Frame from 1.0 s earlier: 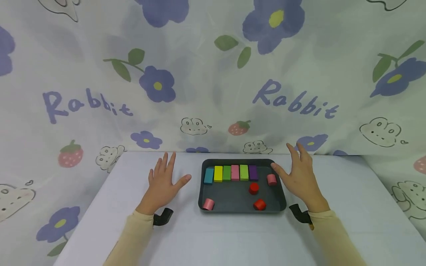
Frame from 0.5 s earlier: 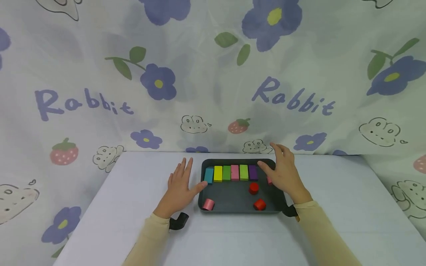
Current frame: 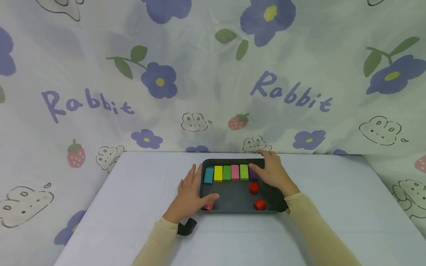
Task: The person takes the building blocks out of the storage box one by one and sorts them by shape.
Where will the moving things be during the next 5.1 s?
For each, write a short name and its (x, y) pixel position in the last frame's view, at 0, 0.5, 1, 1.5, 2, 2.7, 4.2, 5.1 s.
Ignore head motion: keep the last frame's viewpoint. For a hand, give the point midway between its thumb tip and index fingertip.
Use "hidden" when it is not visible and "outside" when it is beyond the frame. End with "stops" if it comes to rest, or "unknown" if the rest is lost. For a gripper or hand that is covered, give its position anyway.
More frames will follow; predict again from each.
purple rectangular block: (253, 174) (253, 174) (253, 168) (252, 169) (253, 170) (256, 168) (274, 164) (285, 164)
left hand: (202, 180) (209, 190) unknown
right hand: (248, 159) (246, 164) (244, 168) (245, 171) (244, 173) (247, 171) (267, 165) (278, 164)

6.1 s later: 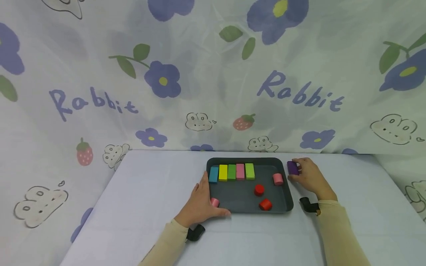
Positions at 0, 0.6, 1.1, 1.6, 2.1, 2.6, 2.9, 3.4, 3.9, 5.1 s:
right hand: (285, 170) (286, 171) (285, 171) (283, 163) (274, 163) (267, 164) (259, 166) (249, 168) (243, 167) (240, 173)

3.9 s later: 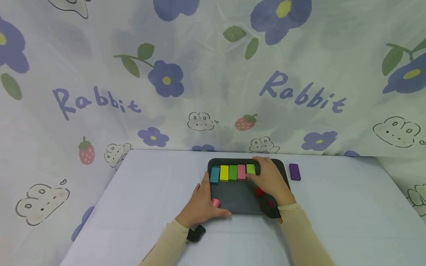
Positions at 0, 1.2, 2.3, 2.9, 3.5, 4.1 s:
light green rectangular block: (251, 170) (249, 171) (250, 171) (255, 168) (262, 167) (270, 167)
right hand: (245, 167) (241, 174) (242, 173) (246, 169) (254, 167) (262, 168)

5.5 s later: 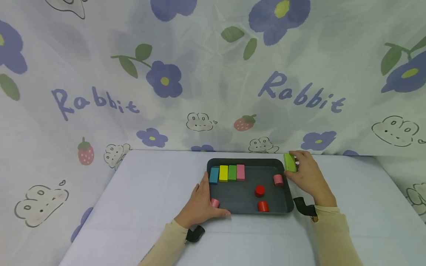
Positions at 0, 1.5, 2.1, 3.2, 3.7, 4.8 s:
light green rectangular block: (290, 163) (302, 167) (303, 169) (301, 171) (300, 171) hidden
right hand: (282, 163) (296, 167) (299, 170) (294, 173) (290, 172) (278, 160)

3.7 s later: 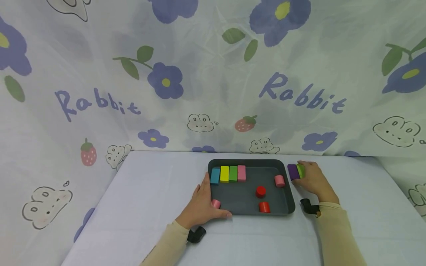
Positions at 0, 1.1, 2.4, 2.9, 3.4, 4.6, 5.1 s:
right hand: (291, 173) (279, 161) (244, 162) (236, 166) (232, 171) (229, 176) (232, 175)

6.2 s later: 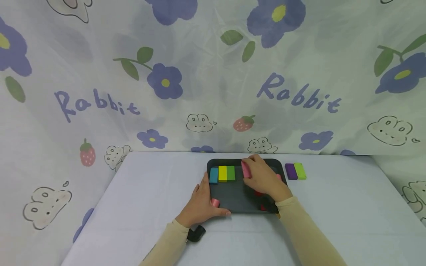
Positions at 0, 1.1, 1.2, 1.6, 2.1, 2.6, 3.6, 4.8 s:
pink rectangular block: (246, 170) (273, 169) (275, 170) (284, 170) (294, 170) (306, 167) (310, 168) (308, 170)
right hand: (237, 170) (264, 170) (267, 170) (277, 170) (287, 170) (298, 168) (304, 169) (302, 171)

